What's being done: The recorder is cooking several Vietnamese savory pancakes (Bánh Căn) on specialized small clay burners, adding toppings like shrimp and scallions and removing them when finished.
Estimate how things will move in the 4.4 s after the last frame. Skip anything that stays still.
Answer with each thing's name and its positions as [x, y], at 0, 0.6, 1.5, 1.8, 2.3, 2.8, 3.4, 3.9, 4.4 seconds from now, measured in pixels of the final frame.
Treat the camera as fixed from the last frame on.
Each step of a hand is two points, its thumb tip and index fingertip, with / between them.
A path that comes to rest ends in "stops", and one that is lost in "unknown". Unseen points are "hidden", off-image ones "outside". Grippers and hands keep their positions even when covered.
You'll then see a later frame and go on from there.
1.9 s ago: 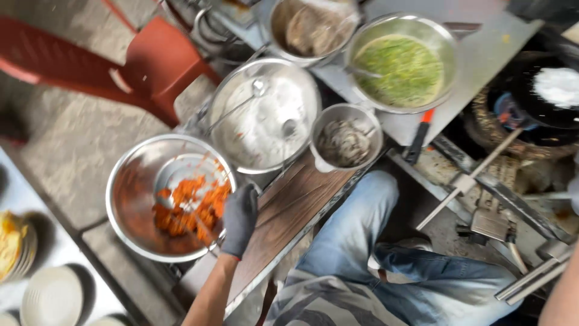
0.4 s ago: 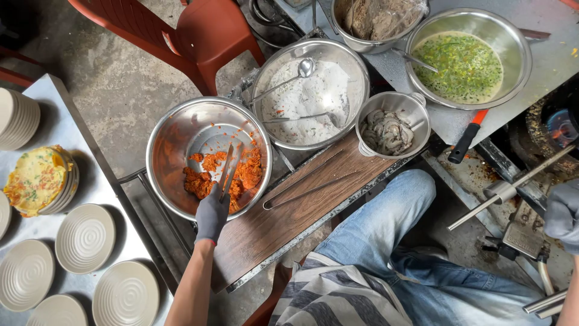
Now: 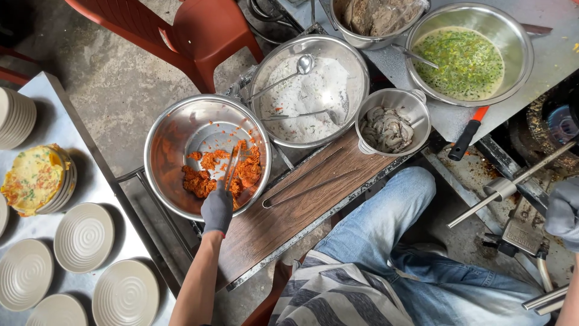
metal tongs: [232, 169] [343, 96] outside outside hidden hidden hidden hidden hidden
lump of orange filling: [241, 146] [358, 46] outside outside hidden hidden hidden hidden hidden
left hand: [228, 192]/[220, 186] [288, 159]/[283, 129] outside outside [364, 123]/[364, 102] [351, 210]/[357, 204] [431, 249]/[434, 239] [492, 210]/[490, 191] [477, 223]/[476, 221]

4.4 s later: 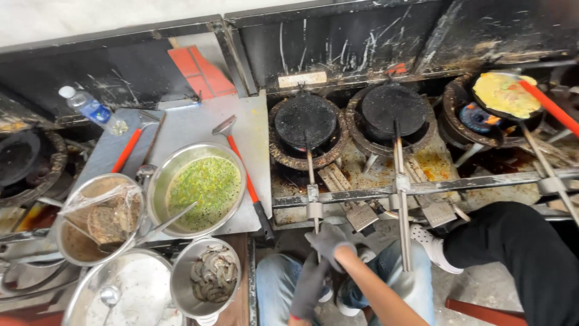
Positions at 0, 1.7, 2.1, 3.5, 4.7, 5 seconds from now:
red-handled metal spatula: [245, 176] [245, 176] [245, 176] [237, 173] [251, 202] [251, 202]

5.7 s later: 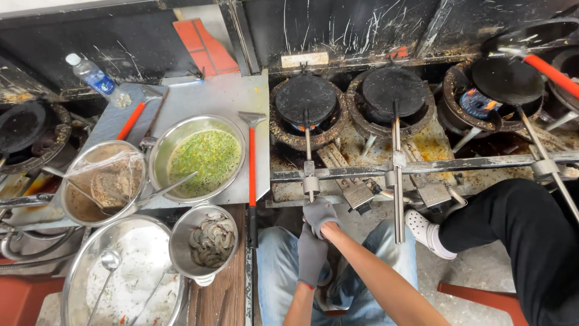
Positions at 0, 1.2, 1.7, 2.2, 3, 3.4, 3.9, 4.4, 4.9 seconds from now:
left hand: [322, 231]/[314, 223] [321, 234]/[312, 224] [323, 232]/[315, 225] [325, 233]/[316, 224] [324, 231]/[315, 223] [323, 230]/[314, 223] [322, 227]/[312, 216] [322, 221]/[319, 226] [325, 223]/[320, 233]
right hand: [307, 208]/[310, 213] [304, 204]/[306, 215] [307, 205]/[309, 216] [307, 201]/[307, 217] [307, 201]/[307, 215] [304, 199]/[306, 217] [300, 179]/[306, 196] [301, 176]/[304, 187] [303, 193]/[304, 202]

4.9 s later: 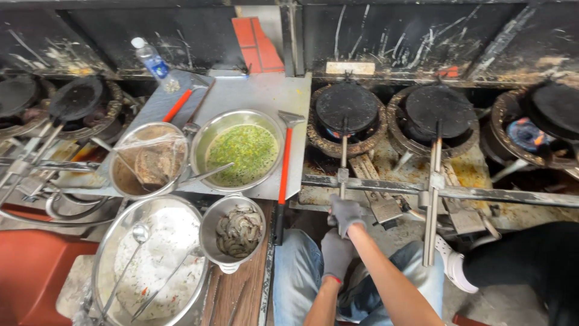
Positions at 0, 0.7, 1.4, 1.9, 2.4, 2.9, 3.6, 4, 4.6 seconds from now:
round black press lid with long handle: [346, 107] [344, 100] [343, 106] [374, 55] hidden hidden hidden hidden hidden
red-handled metal spatula: [285, 172] [285, 172] [282, 175] [325, 174] [310, 140] [333, 135] [317, 156] [339, 158] [291, 156]
small round pancake: hidden hidden hidden [350, 104] [350, 102] [342, 95] [326, 101] [352, 109] [345, 106]
left hand: [350, 231]/[344, 239] [340, 282]/[329, 263] [289, 217]/[276, 204] [318, 209]/[313, 194] [305, 167]/[301, 159] [331, 150]/[328, 145] [322, 194]/[315, 184] [334, 202]/[322, 189] [293, 198]/[286, 188]
right hand: [331, 197]/[331, 207] [333, 195]/[332, 199] [327, 264]/[338, 260] [351, 24]/[357, 55] [348, 8]/[345, 27] [354, 6]/[348, 26] [349, 1]/outside [345, 5]/[347, 2] [357, 10]/[364, 47]

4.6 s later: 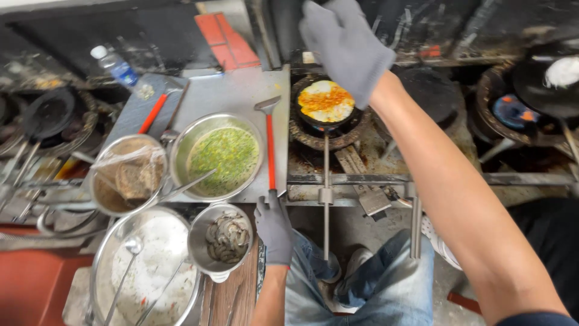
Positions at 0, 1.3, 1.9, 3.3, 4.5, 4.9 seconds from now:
steel batter ladle: [189, 186] [185, 168] [193, 170] [314, 103] [315, 112] [311, 108]
left hand: [277, 203]/[269, 194] [181, 179]/[181, 172] [153, 183]/[170, 178] [304, 101]/[308, 101] [299, 116]/[303, 113] [296, 113]/[302, 110]
right hand: [310, 8]/[325, 48] [324, 73]/[344, 98] [319, 73]/[343, 99] [297, 16]/outside [308, 27]/[304, 18] [303, 25]/outside

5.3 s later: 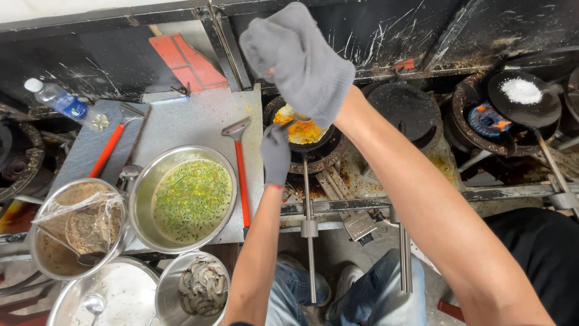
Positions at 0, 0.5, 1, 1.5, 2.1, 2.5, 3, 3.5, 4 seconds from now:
steel batter ladle: [289, 123] [280, 133] [283, 139] [283, 135] [279, 140] [277, 143] [207, 212] [179, 299] [179, 299]
left hand: [275, 129]/[280, 124] [259, 141]/[263, 138] [265, 141]/[268, 138] [274, 145]/[274, 139] [279, 114]/[286, 120] [263, 149]/[267, 144] [193, 225]/[200, 207] [279, 295]/[284, 291] [317, 293]/[313, 296]
right hand: [254, 42]/[264, 61] [278, 50]/[266, 37] [272, 56]/[279, 68] [266, 70]/[266, 77] [267, 58]/[266, 59] [260, 92]/[289, 99] [282, 255]/[305, 257] [313, 261]/[308, 263] [311, 269]/[315, 251]

